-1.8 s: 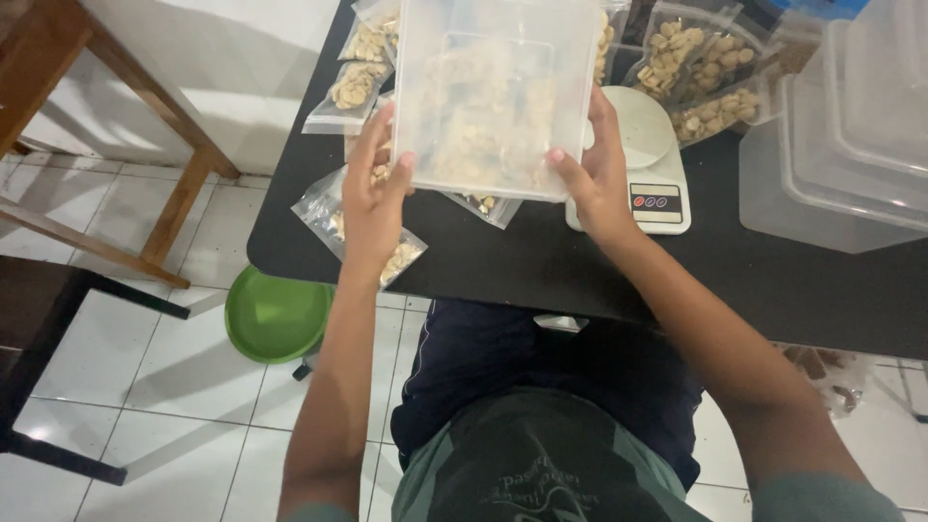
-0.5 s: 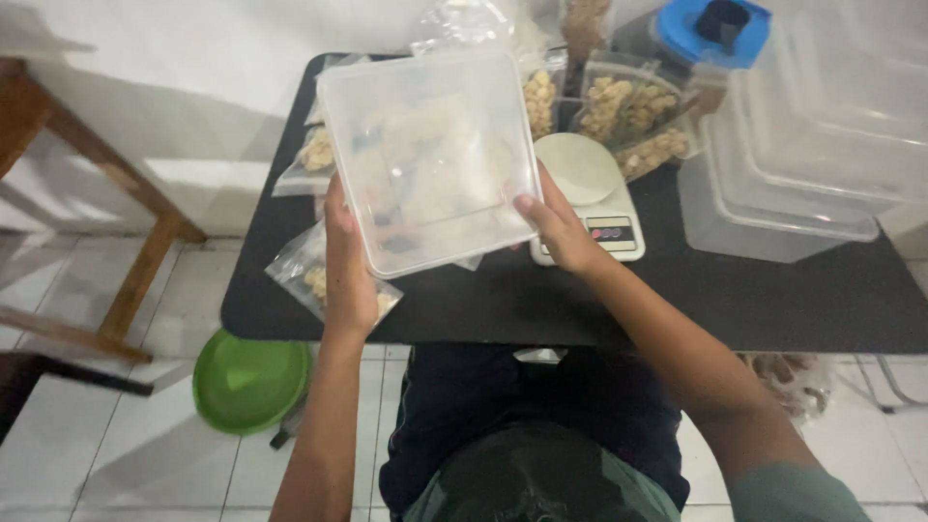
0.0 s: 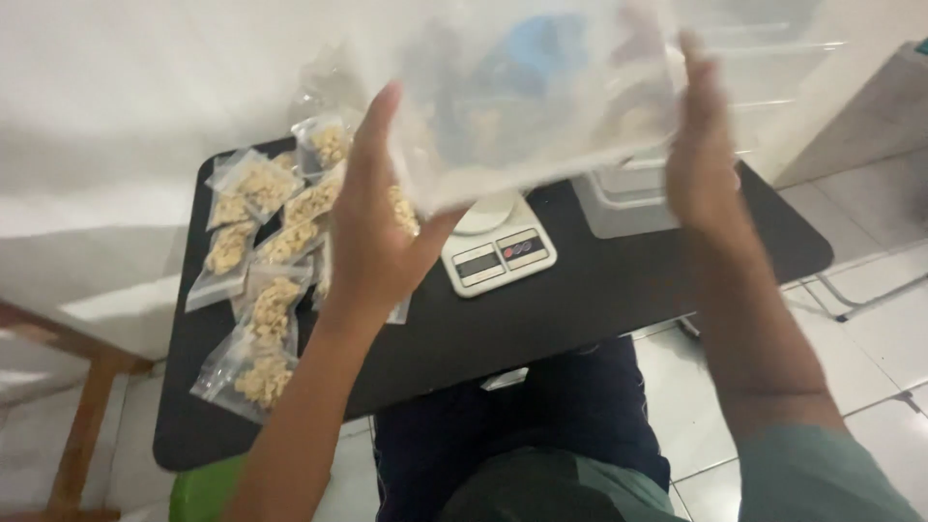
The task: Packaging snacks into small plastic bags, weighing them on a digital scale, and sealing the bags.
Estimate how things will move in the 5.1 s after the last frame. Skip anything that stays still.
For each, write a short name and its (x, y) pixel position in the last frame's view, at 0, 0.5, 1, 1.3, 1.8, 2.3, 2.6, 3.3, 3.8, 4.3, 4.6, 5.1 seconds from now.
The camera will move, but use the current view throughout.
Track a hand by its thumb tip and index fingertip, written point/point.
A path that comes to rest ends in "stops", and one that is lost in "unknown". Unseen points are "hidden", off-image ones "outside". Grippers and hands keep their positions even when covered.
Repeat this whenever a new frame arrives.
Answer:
clear plastic container: (529, 87) outside (612, 8) stops
small clear zip bag (filled with dark snacks): hidden hidden hidden hidden hidden (362, 121) (355, 98) (368, 143) (350, 200) (358, 223) (350, 251) (361, 230)
left hand: (473, 193)/(393, 98) outside (530, 51)/outside (305, 133)/(295, 115) (307, 152)/(299, 147) (371, 153)/(340, 109) (393, 139)/(325, 70) (384, 191)/(316, 127) (393, 217)/(339, 164) (408, 244)/(358, 184) (418, 275)/(380, 215) (415, 239)/(379, 169)
right hand: (709, 90)/(678, 41) outside outside (445, 69)/(447, 58) (384, 146)/(391, 130) (383, 155)/(387, 135) (379, 97)/(374, 81) (397, 117)/(405, 129) (358, 216)/(374, 218) (369, 219)/(386, 232) (383, 245)/(396, 255) (381, 210)/(402, 219)

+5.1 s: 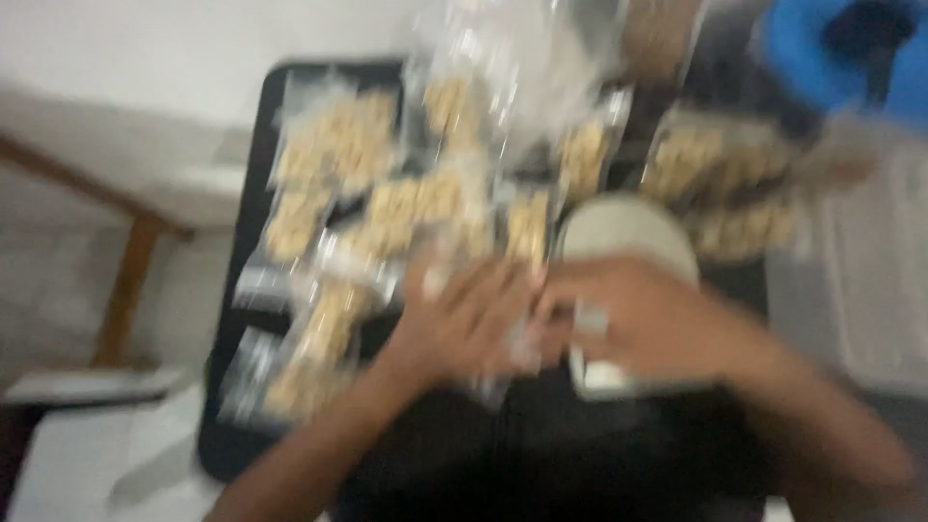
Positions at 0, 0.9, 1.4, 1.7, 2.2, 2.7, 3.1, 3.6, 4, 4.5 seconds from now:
small clear zip bag (filled with dark snacks): (493, 319) (534, 158) (563, 219) (557, 232) (573, 217) (558, 226) (552, 235) (548, 242) (549, 235) (548, 233)
left hand: (552, 354)/(537, 271) (583, 224)/(555, 92) (612, 282)/(584, 155) (606, 287)/(581, 173) (589, 270)/(603, 180) (577, 262)/(574, 202) (571, 267)/(571, 206) (564, 273)/(567, 210) (566, 265)/(578, 205) (565, 262)/(574, 205)
right hand: (532, 329)/(548, 338) (560, 142)/(567, 181) (581, 191)/(574, 210) (563, 212)/(561, 216) (590, 199)/(588, 215) (578, 217)/(575, 228) (572, 222)/(580, 229) (568, 230)/(584, 239) (558, 224)/(569, 229) (558, 226)/(570, 231)

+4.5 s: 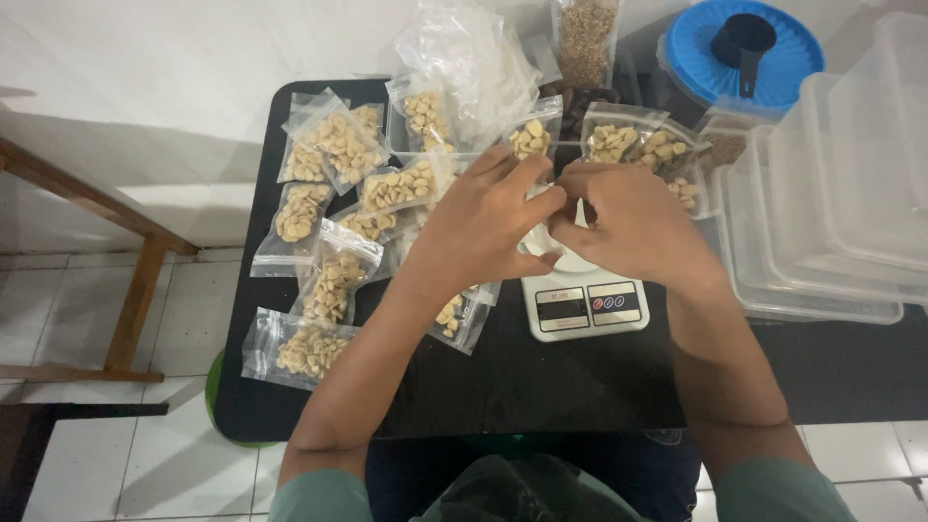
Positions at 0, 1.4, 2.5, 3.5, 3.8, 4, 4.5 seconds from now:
small clear zip bag (filled with dark snacks): (539, 225) (533, 216) (503, 160) (506, 155) (504, 152) (502, 150) (497, 145)
handful of dark brown snack pieces: hidden hidden hidden hidden hidden (572, 116) (574, 69)
left hand: (557, 255)/(566, 197) (571, 272)/(577, 154) (535, 191)/(517, 117) (533, 194)/(512, 111) (533, 191)/(508, 106) (531, 191)/(507, 105) (529, 189)/(499, 97)
right hand: (550, 219)/(563, 224) (564, 262)/(535, 244) (560, 145)/(557, 101) (555, 140)/(537, 100) (568, 114)/(543, 94) (576, 105)/(546, 87) (575, 78)/(574, 53)

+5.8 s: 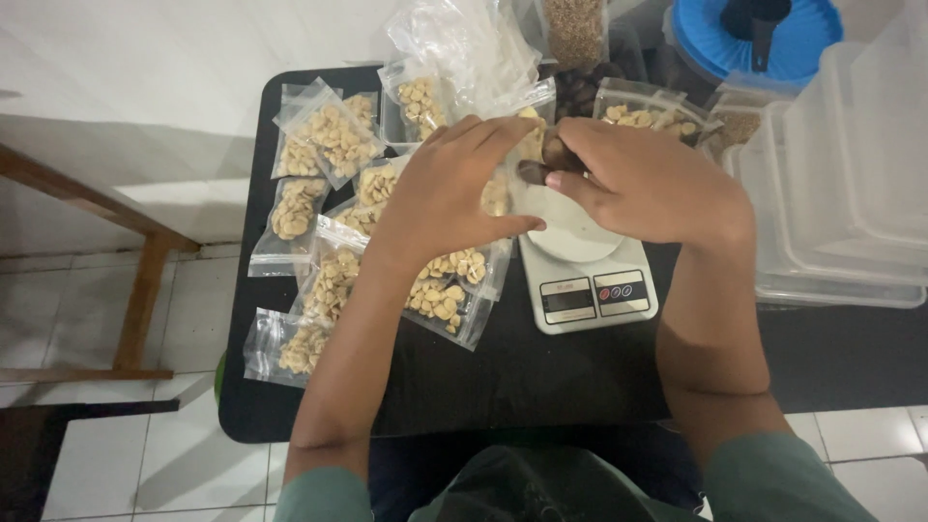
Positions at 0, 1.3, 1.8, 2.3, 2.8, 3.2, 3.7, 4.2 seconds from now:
small clear zip bag (filled with dark snacks): (515, 174) (506, 166) (505, 172) (507, 169) (499, 193) (503, 197) (508, 203) (499, 202)
handful of dark brown snack pieces: (548, 160) (538, 158) (528, 159) (514, 186) (501, 212) (505, 214) (510, 219) (497, 219)
left hand: (541, 227)/(539, 121) (542, 222)/(527, 109) (550, 229)/(531, 114) (564, 207)/(531, 100) (522, 167)/(524, 105) (518, 157)/(505, 169) (521, 160)/(501, 182) (520, 158)/(527, 169)
right hand: (559, 175)/(567, 175) (543, 169)/(606, 201) (541, 157)/(587, 198) (529, 182)/(572, 182) (530, 176)/(564, 198) (533, 158)/(521, 178) (547, 164)/(522, 169) (537, 168)/(535, 189)

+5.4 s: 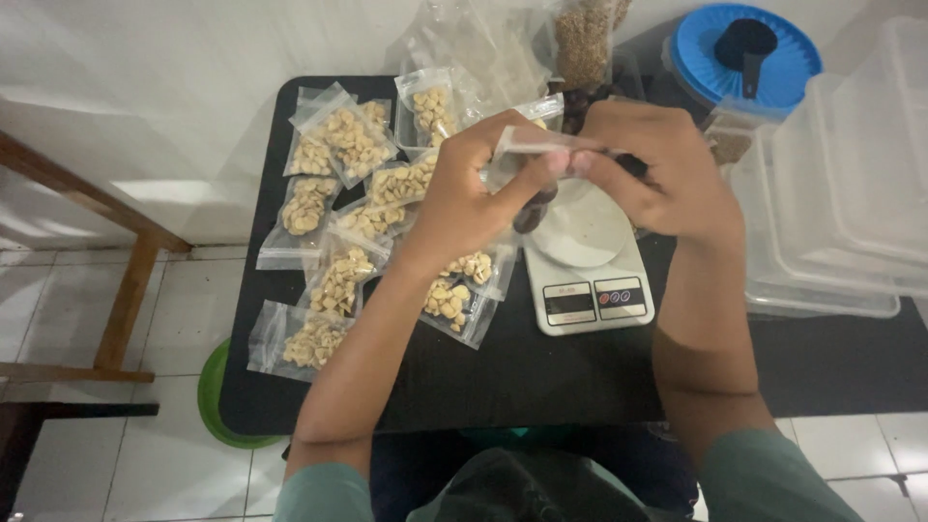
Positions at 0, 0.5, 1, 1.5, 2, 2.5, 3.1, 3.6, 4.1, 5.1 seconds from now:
small clear zip bag (filled with dark snacks): (534, 181) (598, 141) (587, 208) (594, 209) (594, 209) (594, 209) (586, 207) (482, 192) (473, 209) (473, 209)
handful of dark brown snack pieces: (534, 207) (586, 148) (581, 209) (589, 210) (589, 210) (589, 210) (579, 210) (478, 193) (451, 212) (451, 212)
left hand: (565, 163)/(576, 154) (557, 178)/(554, 167) (560, 215)/(548, 176) (572, 205)/(562, 187) (582, 220)/(573, 201) (578, 232)/(574, 196) (574, 243)/(571, 178) (484, 228)/(465, 161) (597, 270)/(614, 224) (570, 211)/(572, 169)
right hand: (575, 151)/(584, 177) (667, 136)/(671, 142) (627, 209)/(639, 215) (665, 217)/(656, 202) (641, 214)/(636, 199) (642, 209)/(654, 216) (638, 214)/(640, 219) (623, 220)/(610, 212) (627, 200)/(595, 222) (618, 175)/(602, 162)

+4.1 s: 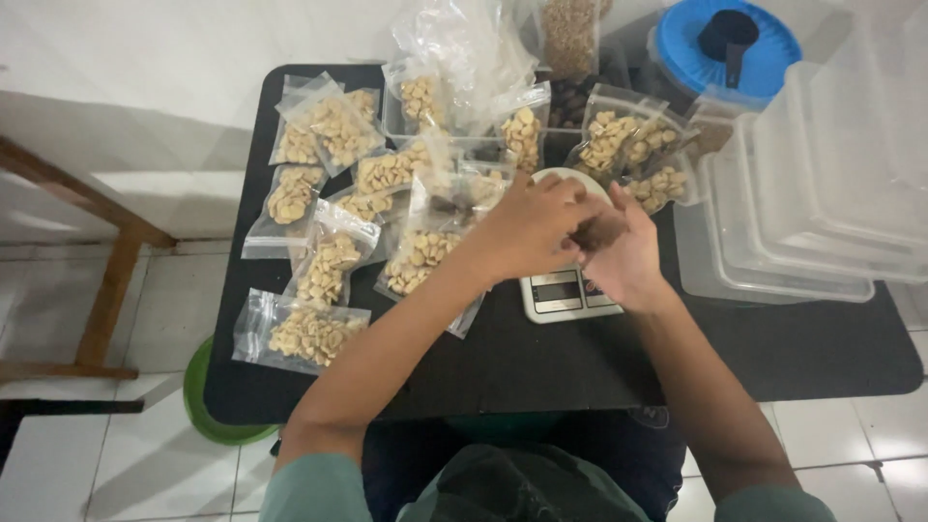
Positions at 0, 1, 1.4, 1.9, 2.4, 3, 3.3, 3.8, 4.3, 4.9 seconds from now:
small empty clear zip bag: hidden hidden hidden hidden (452, 29) (533, 1) (508, 45) (459, 48) (471, 51) (530, 7)
left hand: (583, 253)/(600, 208) (556, 194)/(558, 153) (492, 147)/(480, 115) (450, 131)/(435, 100) (434, 128)/(418, 98) (452, 107)/(429, 55) (483, 100)/(425, 9) (453, 113)/(426, 73) (458, 119)/(431, 80) (485, 124)/(426, 53)
right hand: (612, 184)/(581, 206) (603, 159)/(588, 147) (574, 57)/(575, 33) (477, 25)/(480, 4) (458, 4)/(458, 10) outside (591, 25)/(595, 53) (490, 12)/(504, 29) (509, 45)/(529, 54) outside/(607, 25)

